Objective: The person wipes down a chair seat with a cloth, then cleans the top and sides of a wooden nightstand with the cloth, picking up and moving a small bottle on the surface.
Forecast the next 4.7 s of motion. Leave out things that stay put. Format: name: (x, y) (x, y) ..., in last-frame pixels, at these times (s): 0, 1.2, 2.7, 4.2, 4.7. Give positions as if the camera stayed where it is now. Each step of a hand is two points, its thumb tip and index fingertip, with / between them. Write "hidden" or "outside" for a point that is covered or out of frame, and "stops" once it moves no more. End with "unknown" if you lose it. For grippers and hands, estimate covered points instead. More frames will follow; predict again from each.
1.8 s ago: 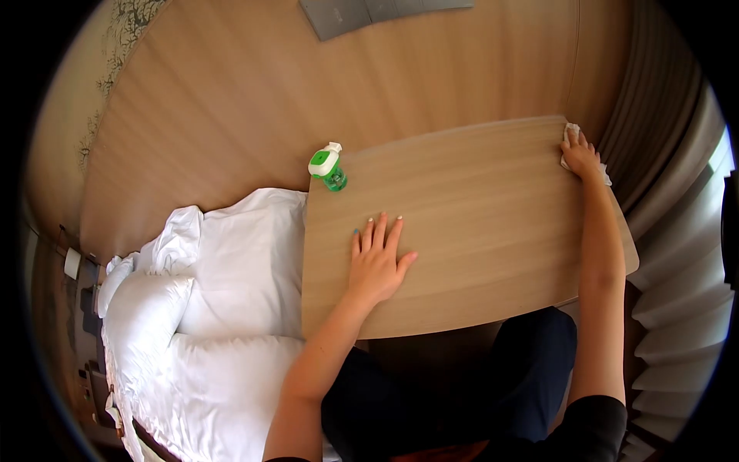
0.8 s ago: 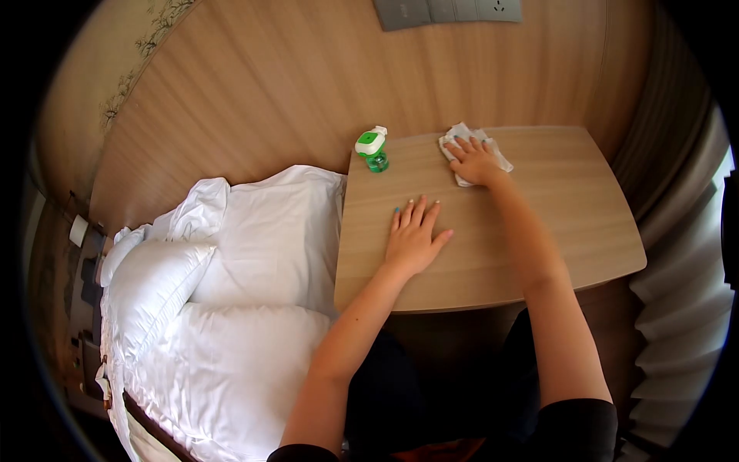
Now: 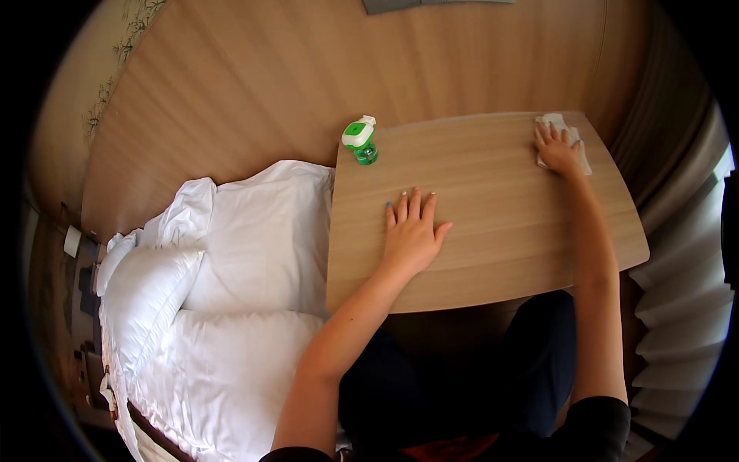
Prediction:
white cloth: (562, 142) (422, 151) (439, 176) (414, 150) (418, 152)
small green bottle with white top: (361, 141) (450, 127) (461, 145) (538, 133) (538, 133)
left hand: (446, 225)/(429, 196) (424, 182)/(404, 175) (435, 151)/(456, 162) (366, 144)/(405, 122) (374, 144)/(411, 124)
right hand: (537, 141)/(541, 124) (442, 139)/(453, 123) (474, 135)/(461, 121) (429, 184)/(426, 176) (428, 178)/(427, 174)

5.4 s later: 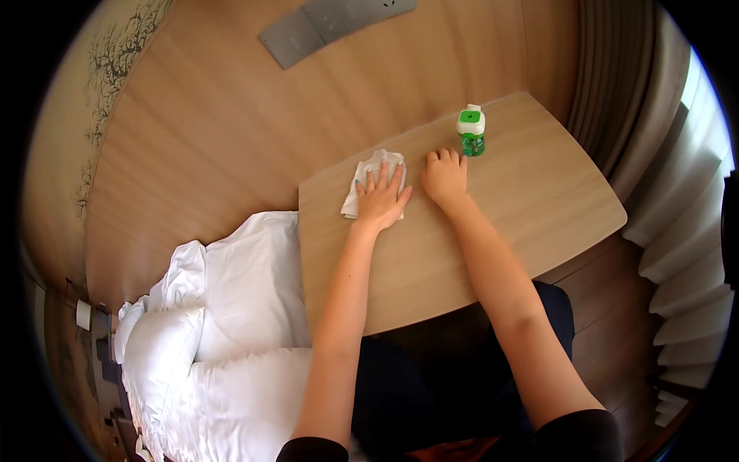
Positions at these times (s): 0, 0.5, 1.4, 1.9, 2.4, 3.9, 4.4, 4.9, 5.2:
white cloth: (374, 182) (403, 152) (310, 209) (437, 174) (410, 175) (462, 191) (357, 227) (310, 265) (361, 243)
left hand: (411, 190)/(399, 164) (430, 157)/(427, 139) (334, 204)/(323, 188) (469, 185)/(460, 157) (438, 176)/(430, 155) (505, 203)/(494, 175) (385, 233)/(381, 205) (329, 269)/(317, 246) (396, 243)/(377, 217)
right hand: (428, 166)/(432, 155) (429, 164)/(433, 150) (437, 166)/(434, 157) (483, 172)/(469, 157) (487, 175)/(472, 161) (482, 168)/(475, 153) (473, 183)/(467, 159) stops

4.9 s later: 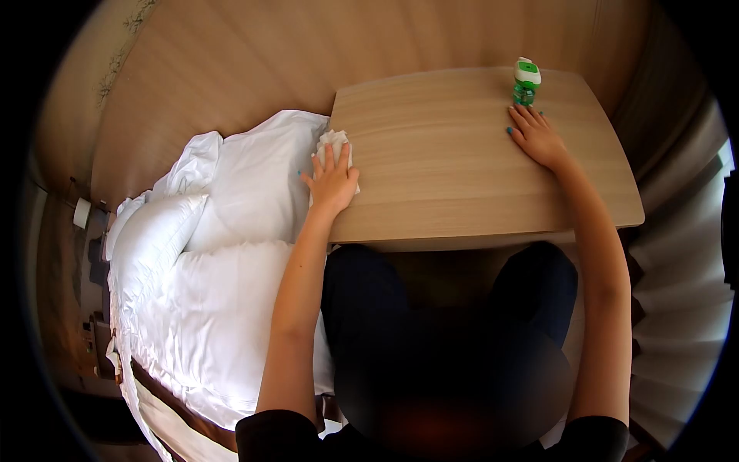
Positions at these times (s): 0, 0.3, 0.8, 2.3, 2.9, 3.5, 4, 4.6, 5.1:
white cloth: (333, 162) (391, 150) (493, 141) (489, 162) (411, 175) (338, 192) (398, 181) (516, 180) (537, 180)
left hand: (351, 169)/(344, 145) (426, 158)/(413, 130) (529, 170)/(528, 139) (516, 196)/(522, 161) unknown
right hand: (513, 129)/(514, 108) (513, 128)/(513, 108) (515, 126)/(514, 109) (523, 118)/(517, 105) (526, 125)/(518, 109) (520, 134)/(515, 114) (518, 133)/(516, 116) (540, 128)/(535, 109) (492, 200)/(500, 165)

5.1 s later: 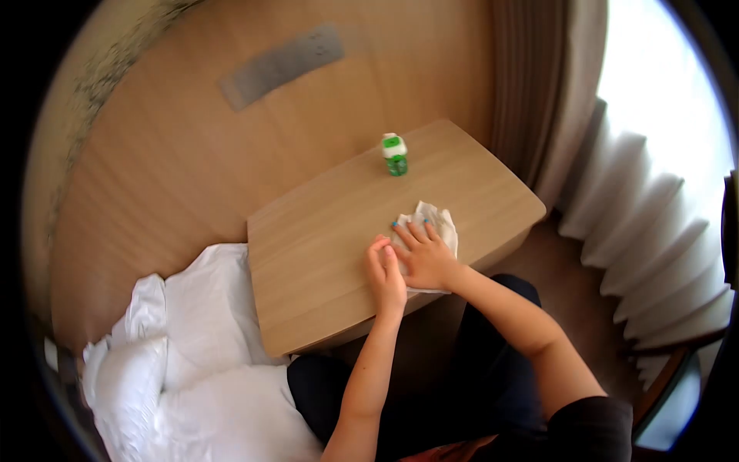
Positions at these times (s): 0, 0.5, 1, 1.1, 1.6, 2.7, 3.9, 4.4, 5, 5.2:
white cloth: (427, 237) (517, 227) (475, 270) (479, 269) (530, 232) (465, 271) (422, 288) (422, 289) (500, 256) (495, 262)
left hand: (390, 249)/(390, 241) (441, 273)/(421, 241) (441, 270)/(426, 239) (440, 271)/(427, 239) (439, 278)/(428, 242) (437, 281)/(433, 247) (436, 270)/(431, 247) stops
right hand: (396, 272)/(392, 240) (506, 225)/(516, 201) (462, 272)/(486, 258) (461, 270)/(486, 257) (528, 224)/(543, 216) (442, 283)/(453, 263) (388, 299)/(405, 276) (396, 306)/(408, 282) (491, 261)/(506, 247) (479, 270)/(497, 254)

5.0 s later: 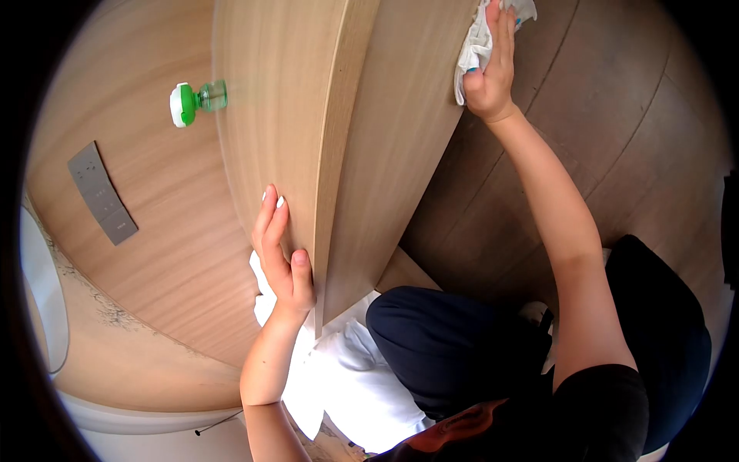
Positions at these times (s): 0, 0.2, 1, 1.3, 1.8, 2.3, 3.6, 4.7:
white cloth: (487, 40) (476, 68) (383, 219) (408, 106) (375, 184) (365, 250) (365, 257) (328, 322)
left hand: (297, 252)/(281, 200) (298, 253)/(281, 201) (298, 253)/(279, 201) (303, 247)/(286, 203) (300, 259)/(279, 226) (276, 360)/(284, 342) (365, 237)/(352, 269) (325, 321)/(333, 323)
right hand: (468, 71)/(491, 9) (447, 116)/(473, 42) (339, 271)/(339, 229) (354, 148)/(401, 68) (335, 237)/(384, 144) (343, 273)/(358, 222) (290, 270)/(270, 264) (289, 283)/(274, 262)

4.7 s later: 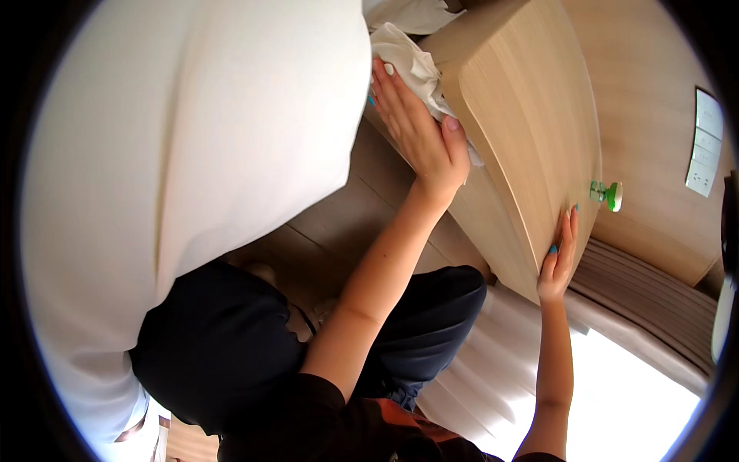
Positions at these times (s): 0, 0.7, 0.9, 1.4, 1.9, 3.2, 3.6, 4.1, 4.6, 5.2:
white cloth: (418, 81) (499, 237) (481, 205) (409, 126) (451, 200) (410, 95) (446, 65) (499, 13) outside (476, 15)
left hand: (455, 117)/(389, 71) (503, 255)/(503, 242) (505, 235)/(490, 203) (428, 131)/(371, 92) (479, 218)/(438, 186) (389, 79)/(391, 69) (437, 58)/(456, 34) unknown
right hand: (557, 247)/(567, 213) (550, 249)/(565, 216) (514, 243)/(540, 195) (516, 226)/(533, 177) (517, 227)/(536, 175) (522, 231)/(536, 178) (523, 114)/(549, 53) (507, 107)/(539, 47) (506, 102)/(533, 45) (516, 95)/(533, 42)

